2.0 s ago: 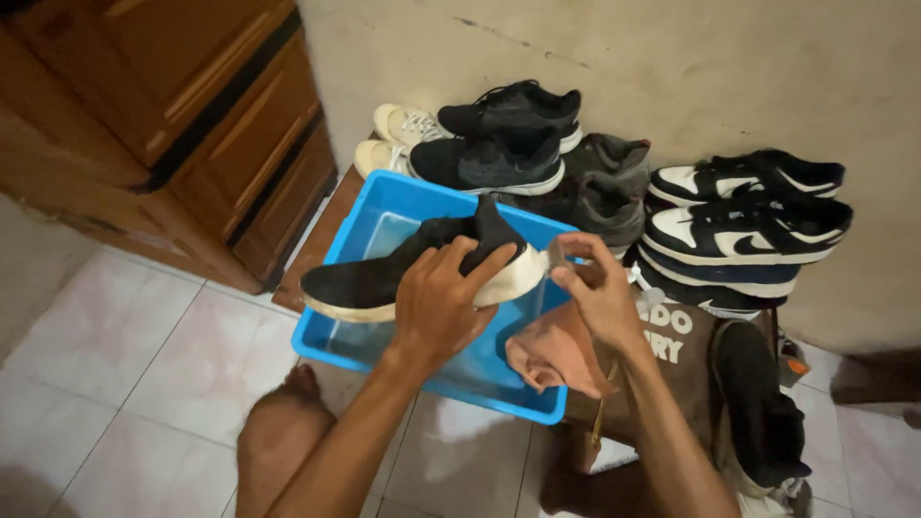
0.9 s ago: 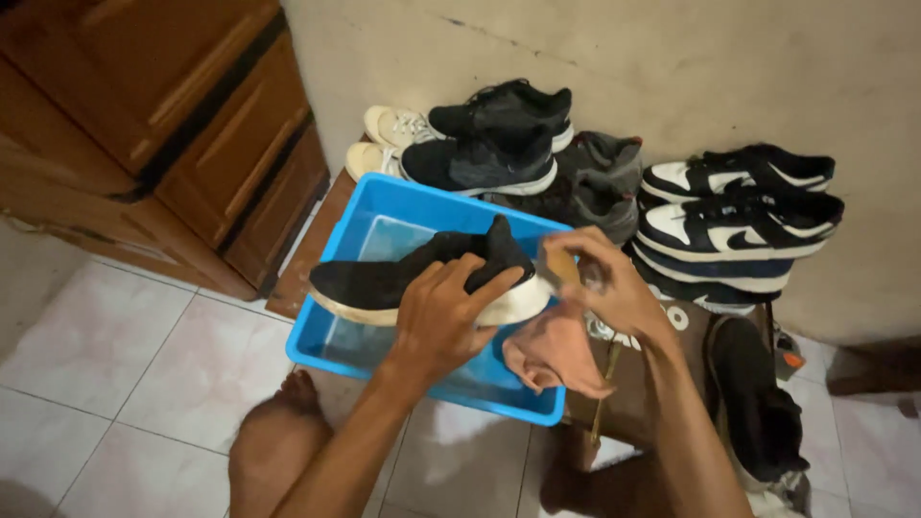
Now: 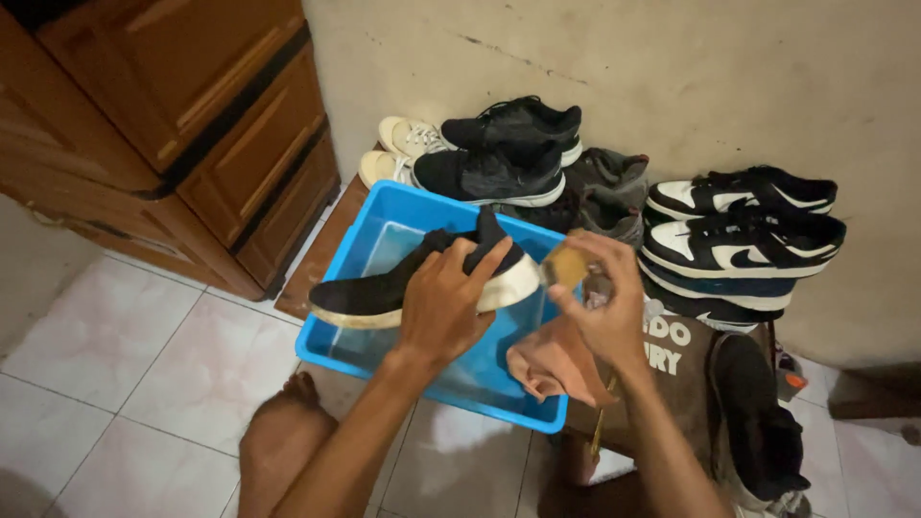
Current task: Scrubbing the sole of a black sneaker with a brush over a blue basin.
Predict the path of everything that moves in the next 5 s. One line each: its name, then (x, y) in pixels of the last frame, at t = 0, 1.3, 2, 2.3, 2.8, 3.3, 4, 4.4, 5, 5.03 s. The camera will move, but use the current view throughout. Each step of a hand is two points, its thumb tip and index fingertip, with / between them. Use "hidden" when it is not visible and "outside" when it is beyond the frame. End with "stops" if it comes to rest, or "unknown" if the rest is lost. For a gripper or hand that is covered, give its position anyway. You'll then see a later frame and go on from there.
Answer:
wooden scrub brush: (566, 268) (542, 260) (576, 250) (571, 252) (566, 251) (528, 280) (564, 259) (549, 270) (580, 250) (580, 252)
left hand: (480, 299)/(511, 239) (475, 272)/(500, 245) (480, 287)/(506, 248) (483, 290)/(511, 249) (486, 293)/(517, 252) (481, 291)/(508, 247) (473, 276)/(498, 238) (472, 272)/(500, 239) (480, 280)/(499, 232) (478, 281)/(497, 231)
right hand: (543, 287)/(570, 237) (511, 292)/(548, 244) (548, 269)/(573, 230) (567, 264)/(567, 236) (565, 265)/(561, 241) (497, 323)/(516, 266) (524, 296)/(561, 243) (505, 308)/(541, 252) (548, 274)/(586, 231) (547, 277)/(583, 233)

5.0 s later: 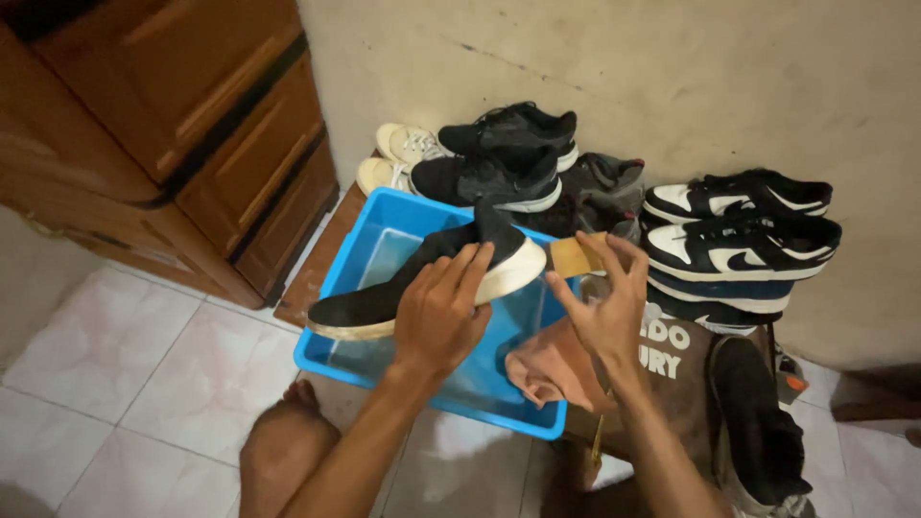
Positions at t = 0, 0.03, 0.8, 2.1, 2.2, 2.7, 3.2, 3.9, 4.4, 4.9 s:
black sneaker with white sole: (424, 275) (424, 275) (424, 273) (434, 271) (435, 274) (432, 279) (422, 278) (415, 282) (415, 279) (458, 269)
wooden scrub brush: (574, 256) (574, 258) (559, 261) (556, 265) (564, 268) (553, 271) (561, 278) (523, 284) (526, 285) (581, 261)
left hand: (475, 288)/(493, 239) (473, 289)/(490, 239) (473, 297)/(502, 255) (481, 297)/(513, 259) (482, 299)/(512, 256) (482, 300)/(510, 262) (478, 303)/(505, 261) (474, 305)/(493, 256) (473, 305)/(494, 255) (494, 301)/(516, 256)
right hand: (543, 280)/(579, 237) (542, 283)/(576, 239) (552, 276)/(558, 241) (569, 271)/(551, 249) (575, 275)/(548, 243) (558, 286)/(549, 249) (544, 297)/(557, 253) (492, 322)/(515, 268) (504, 311)/(535, 262) (585, 263)/(578, 246)

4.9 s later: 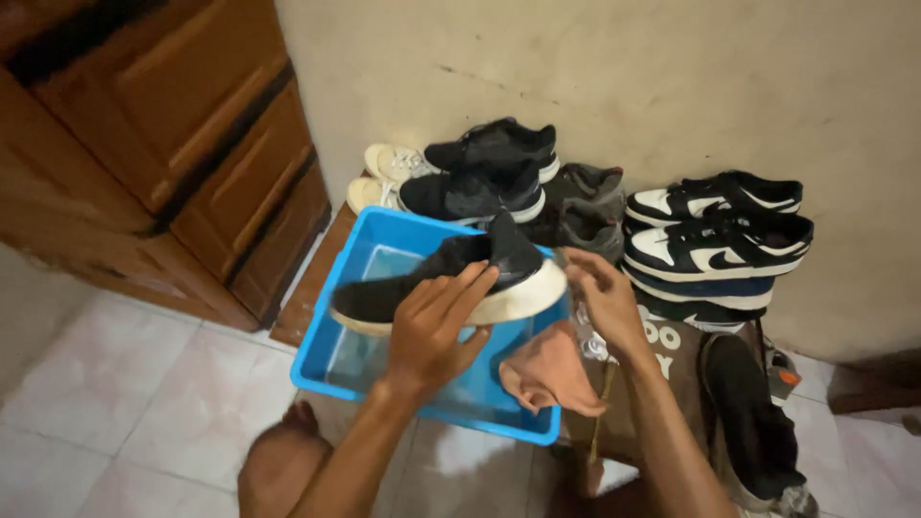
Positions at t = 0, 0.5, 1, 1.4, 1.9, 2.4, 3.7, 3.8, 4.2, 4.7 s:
black sneaker with white sole: (446, 279) (462, 284) (469, 290) (473, 258) (462, 249) (451, 254) (446, 249) stops
wooden scrub brush: (567, 269) (544, 293) (546, 293) (538, 312) (537, 301) (533, 308) (522, 308) (517, 309) (524, 294) (523, 290)
left hand: (482, 309)/(500, 265) (508, 332)/(486, 273) (488, 347)/(498, 289) (490, 321)/(503, 295) (489, 311)/(506, 281) (482, 318)/(507, 291) (484, 315)/(494, 295) (484, 306)/(494, 297) (483, 303)/(497, 288) (486, 298)/(496, 284)
right hand: (570, 270)/(564, 255) (560, 291)/(529, 284) (564, 307)/(555, 259) (522, 336)/(538, 277) (523, 323)/(540, 270) (520, 326)/(533, 279) (506, 332)/(519, 277) (503, 343)/(519, 279) (511, 319)/(524, 269) (512, 313)/(520, 267)

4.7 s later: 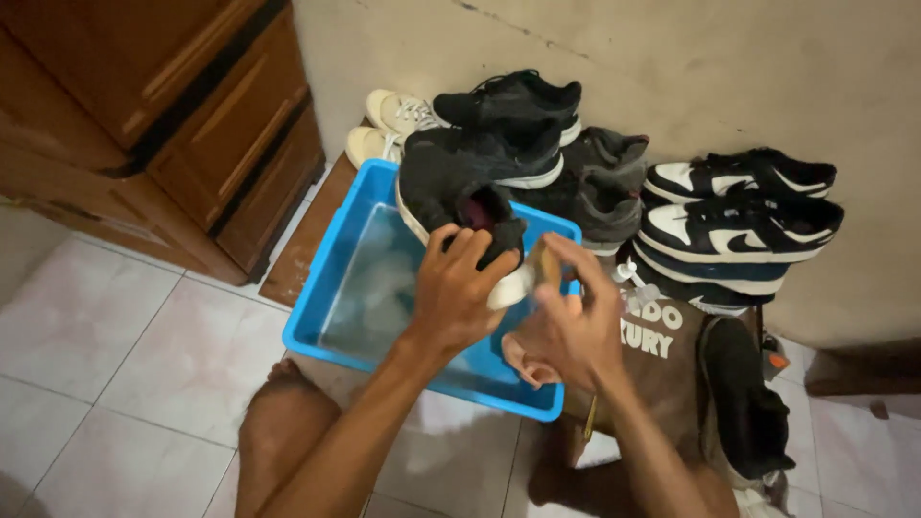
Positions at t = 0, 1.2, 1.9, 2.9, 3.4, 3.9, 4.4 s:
black sneaker with white sole: (460, 211) (458, 224) (463, 222) (458, 216) (457, 221) (438, 218) (443, 219)
wooden scrub brush: (545, 268) (543, 275) (541, 292) (540, 280) (545, 270) stops
left hand: (503, 273)/(516, 259) (503, 286)/(516, 265) (497, 285)/(517, 255) (501, 283)/(511, 263) (505, 286)/(515, 258) (504, 262)/(512, 241) (508, 268)/(513, 242)
right hand: (533, 292)/(543, 241) (534, 297)/(543, 249) (521, 330)/(537, 261) (526, 300)/(539, 247) (531, 287)/(543, 241) (526, 291)/(560, 248) (524, 299)/(559, 250)

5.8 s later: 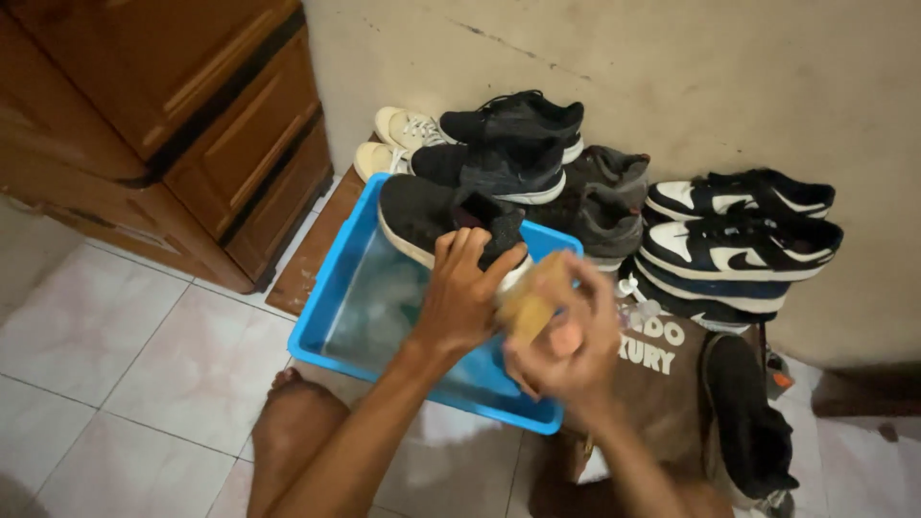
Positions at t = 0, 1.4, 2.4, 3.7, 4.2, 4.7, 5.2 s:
wooden scrub brush: (530, 305) (548, 286) (547, 284) (550, 279) (542, 290) (542, 280) (542, 280)
left hand: (509, 286)/(524, 248) (511, 288)/(527, 250) (510, 293)/(528, 264) (520, 299)/(529, 269) (513, 297)/(525, 263) stops
right hand: (499, 343)/(541, 279) (530, 308)/(552, 254) (535, 310)/(545, 255) (553, 309)/(550, 253) (539, 331)/(543, 262) (532, 297)/(544, 253) (532, 301)/(544, 251)

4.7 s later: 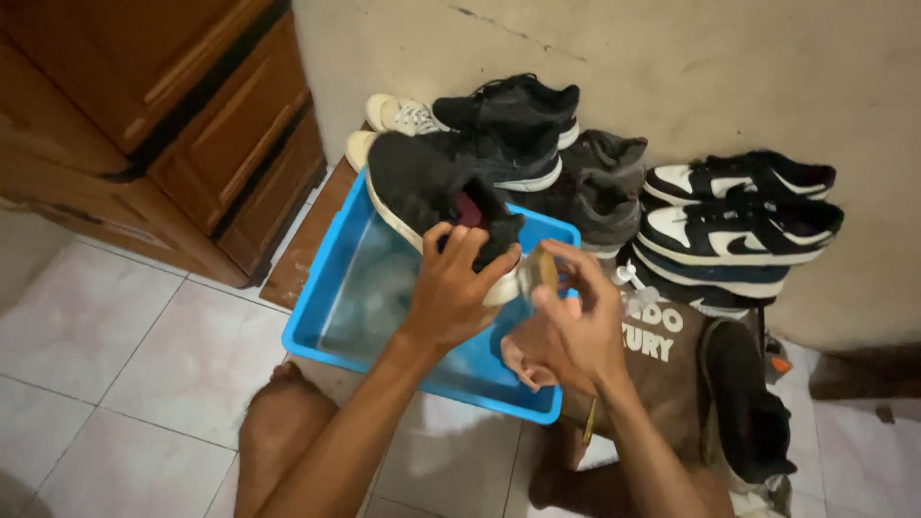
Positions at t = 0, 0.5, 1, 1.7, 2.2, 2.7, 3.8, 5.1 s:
black sneaker with white sole: (442, 209) (444, 212) (450, 217) (438, 220) (422, 224) stops
wooden scrub brush: (540, 273) (539, 273) (548, 269) (531, 286) (518, 290) (507, 281) (507, 278) (525, 255)
left hand: (502, 272)/(518, 252) (507, 275)/(519, 253) (510, 283)/(524, 254) (501, 289)/(517, 254) (489, 286)/(495, 245) (479, 284)/(483, 242) (479, 297)/(490, 248) (481, 289)/(489, 247)
right hand: (529, 290)/(541, 245) (529, 295)/(541, 244) (536, 288)/(547, 243) (516, 312)/(532, 253) (500, 322)/(516, 258) (491, 308)/(503, 251) (487, 303)/(501, 242) (508, 272)/(526, 229)

